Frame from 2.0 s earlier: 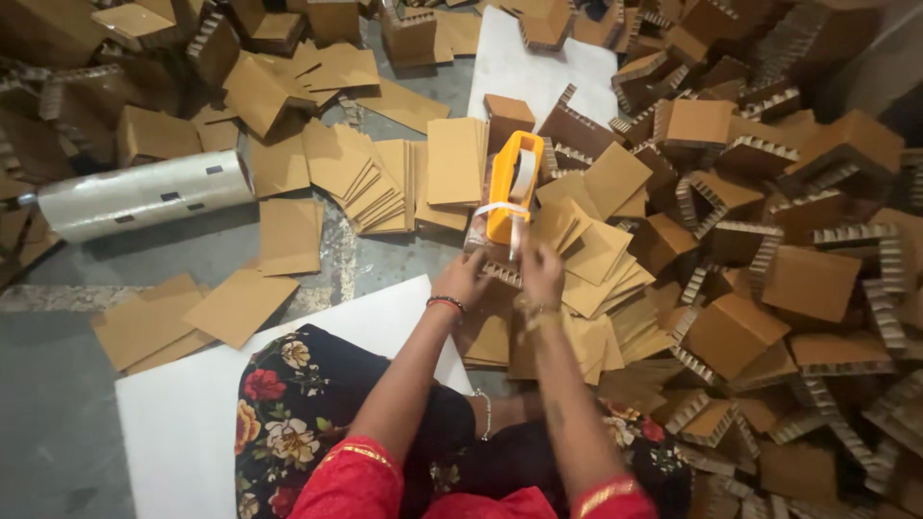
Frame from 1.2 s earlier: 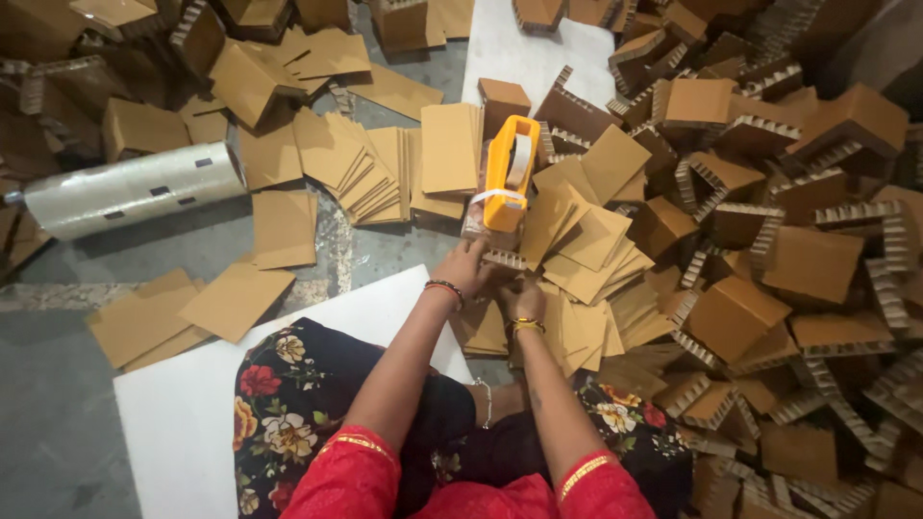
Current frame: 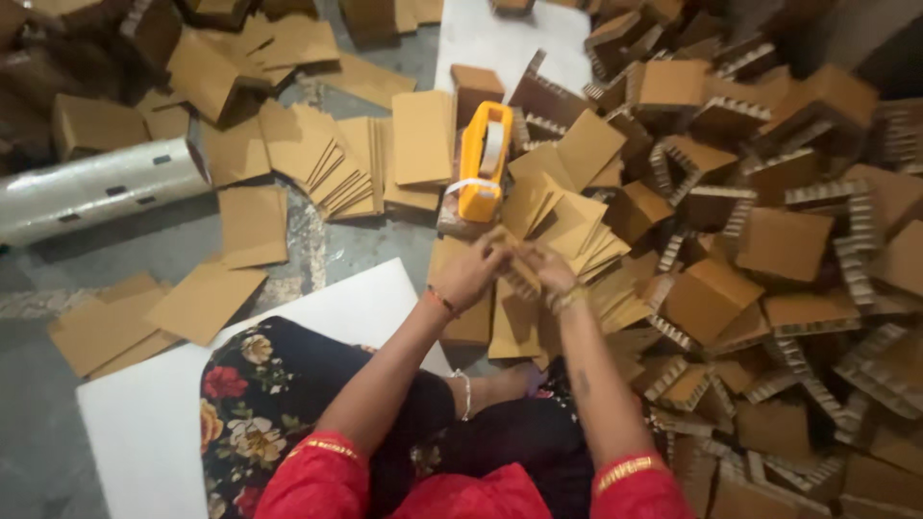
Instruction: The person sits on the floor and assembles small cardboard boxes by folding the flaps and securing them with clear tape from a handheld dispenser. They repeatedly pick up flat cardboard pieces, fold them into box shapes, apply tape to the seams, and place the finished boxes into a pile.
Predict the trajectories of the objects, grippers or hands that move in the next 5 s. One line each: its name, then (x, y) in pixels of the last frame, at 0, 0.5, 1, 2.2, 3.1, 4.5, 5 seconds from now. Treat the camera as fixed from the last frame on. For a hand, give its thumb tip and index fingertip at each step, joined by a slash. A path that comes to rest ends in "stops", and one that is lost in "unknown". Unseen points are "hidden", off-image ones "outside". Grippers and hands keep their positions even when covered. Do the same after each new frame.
honeycomb cardboard corner piece: (515, 265) (487, 214) (26, 157) stops
honeycomb cardboard corner piece: hidden hidden (535, 128) (462, 304) (455, 305) (464, 302) (466, 303)
flat tan cardboard sheet: hidden hidden hidden hidden (518, 216) (551, 222) (581, 247)
left hand: (492, 268)/(507, 254) (460, 225)/(452, 196) (387, 173)/(395, 181) (431, 263)/(435, 257) (439, 238)/(432, 244) (455, 281)/(464, 271) (455, 279)/(463, 270)
right hand: (521, 250)/(514, 249) (532, 270)/(520, 265) (540, 142)/(540, 139) (479, 304)/(489, 273) (480, 302)/(476, 264) (565, 242)/(578, 235) (600, 270)/(611, 252)

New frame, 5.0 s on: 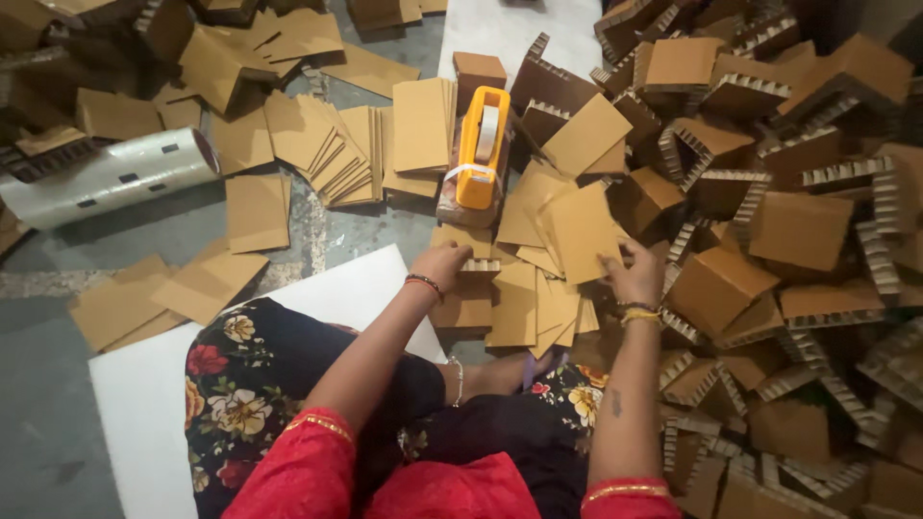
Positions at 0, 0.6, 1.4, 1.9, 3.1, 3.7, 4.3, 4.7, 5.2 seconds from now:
honeycomb cardboard corner piece: (467, 291) (469, 295) (460, 291) (473, 277) (466, 254) (470, 258) (474, 271) (478, 240) (471, 250)
flat tan cardboard sheet: (583, 232) (487, 287) (455, 312) (463, 300) hidden hidden hidden hidden hidden
left hand: (456, 267)/(465, 258) (459, 286)/(465, 263) (456, 313)/(476, 275) (451, 262)/(454, 255) (453, 239)/(456, 218) (450, 237)/(453, 227) (457, 257)/(463, 248) (449, 241)/(433, 219) (436, 292)/(420, 295)
right hand: (604, 257)/(616, 238) (522, 291)/(503, 279) (478, 289)/(472, 253) (474, 289)/(496, 257) (467, 259)/(465, 272) (461, 246)/(468, 215) (478, 246)/(474, 242) (523, 233)/(501, 234) (489, 253)/(506, 231)

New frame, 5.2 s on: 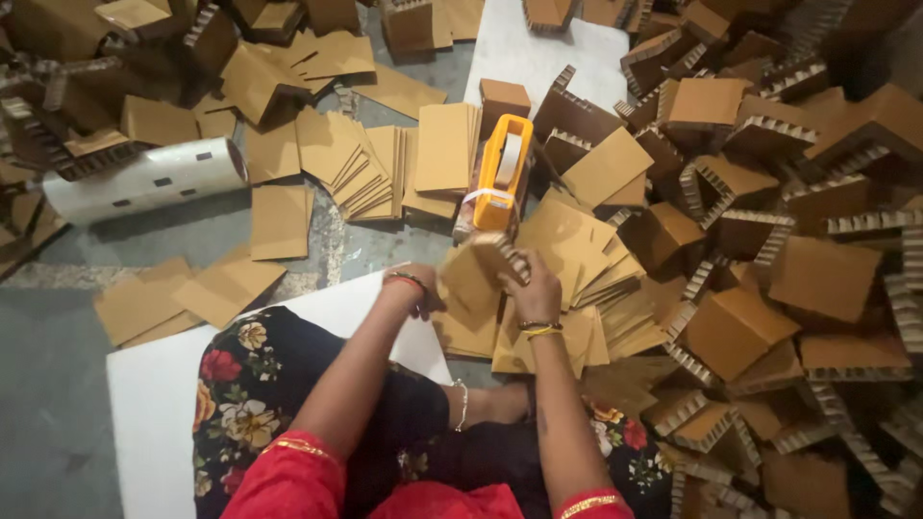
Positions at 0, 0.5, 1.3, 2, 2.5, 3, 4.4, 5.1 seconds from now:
honeycomb cardboard corner piece: (483, 271) (481, 284) (488, 284) (497, 289) (507, 291) (480, 284) (489, 277) (531, 314)
left hand: (445, 310)/(429, 311) (464, 268)/(468, 260) (468, 265)/(474, 252) (476, 282)/(487, 268) (471, 280)/(497, 265) (467, 279)/(476, 248) (470, 266)/(479, 246) (516, 299)/(526, 295)
right hand: (501, 275)/(518, 255) (489, 261)/(490, 245) (491, 285)/(505, 287) (501, 263)/(503, 264) (520, 267)/(531, 261) (482, 287)/(494, 269) (502, 237)/(524, 223) (545, 290)/(541, 284)

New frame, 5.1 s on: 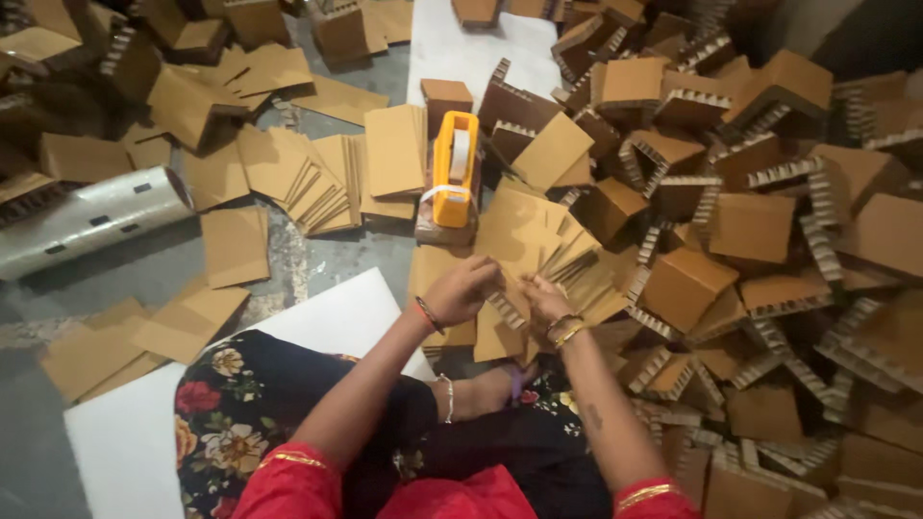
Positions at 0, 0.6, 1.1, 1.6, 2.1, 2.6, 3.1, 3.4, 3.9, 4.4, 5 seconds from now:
honeycomb cardboard corner piece: (611, 209) (611, 209) (619, 211) (508, 226) (445, 289) (456, 323) (450, 319) (446, 322) (446, 315) (441, 299) (453, 289)
flat tan cardboard sheet: hidden hidden hidden hidden hidden (499, 242) (499, 242) (499, 242) (499, 242) (507, 244) (440, 312)
left hand: (490, 289)/(500, 284) (356, 195)/(350, 197) (428, 263)/(426, 255) (439, 260)/(438, 249) (424, 248)/(433, 268) (453, 268)/(458, 285) (430, 276)/(428, 253) (435, 266)/(430, 252) (437, 284)/(442, 279) (432, 278)/(441, 269) (450, 286)/(453, 270)
right hand: (515, 279)/(510, 273) (619, 221)/(628, 218) (639, 208)/(637, 210) (515, 276)/(509, 265) (484, 309)/(472, 299) (483, 302)/(477, 264) (477, 307)/(471, 279) (467, 311)/(470, 284) (496, 284)/(508, 249) (526, 260)/(535, 257) (461, 327)/(445, 304)

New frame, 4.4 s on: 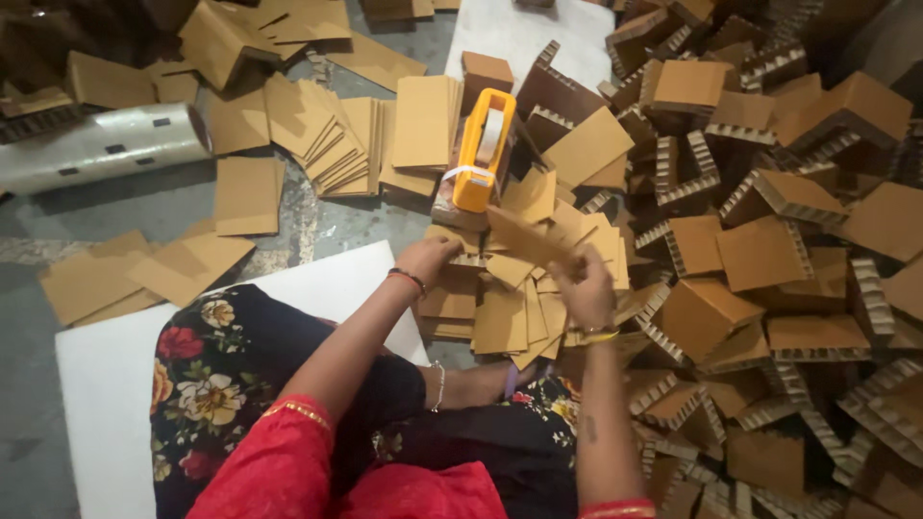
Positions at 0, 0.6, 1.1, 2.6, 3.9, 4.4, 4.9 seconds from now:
honeycomb cardboard corner piece: (451, 284) (466, 276) (474, 280) (469, 265) (469, 248) (482, 263) (464, 214)
flat tan cardboard sheet: (531, 239) (448, 297) (461, 299) (452, 289) hidden hidden hidden
left hand: (446, 261)/(456, 253) (462, 272)/(468, 256) (455, 265)/(470, 254) (453, 244)/(460, 239) (451, 236)/(468, 232) (460, 264)/(480, 256) (438, 216)/(421, 195)
right hand: (548, 260)/(557, 258) (466, 316)/(454, 289) (490, 293)/(487, 280) (475, 268)/(481, 246) (487, 204)/(491, 202) (495, 257)/(494, 256) (466, 266)/(474, 242)

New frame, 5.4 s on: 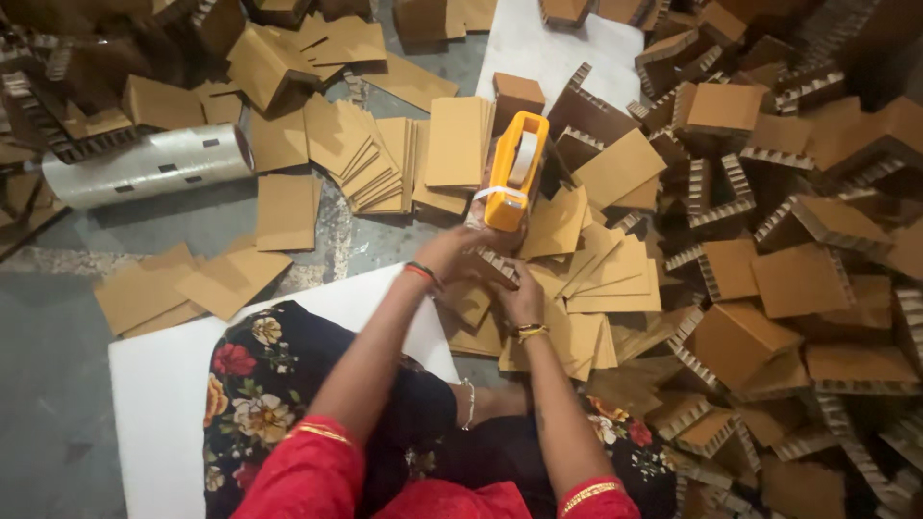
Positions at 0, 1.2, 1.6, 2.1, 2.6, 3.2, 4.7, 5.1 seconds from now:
honeycomb cardboard corner piece: (490, 270) (499, 267) (501, 266) (515, 278) (497, 274) (495, 273) (513, 271) hidden
left hand: (474, 273)/(486, 237) (486, 242)/(486, 236) (484, 251)/(500, 245) (493, 279)/(517, 269) (476, 265)/(489, 249) (476, 268)/(489, 249) (485, 257)/(498, 235) (383, 169)/(382, 169)
right hand: (491, 284)/(503, 263) (505, 270)/(532, 256) (514, 239)/(514, 241) (533, 264)/(533, 256) (498, 287)/(511, 270) (518, 230)/(511, 236) (542, 281)/(536, 276) (715, 288)/(733, 283)

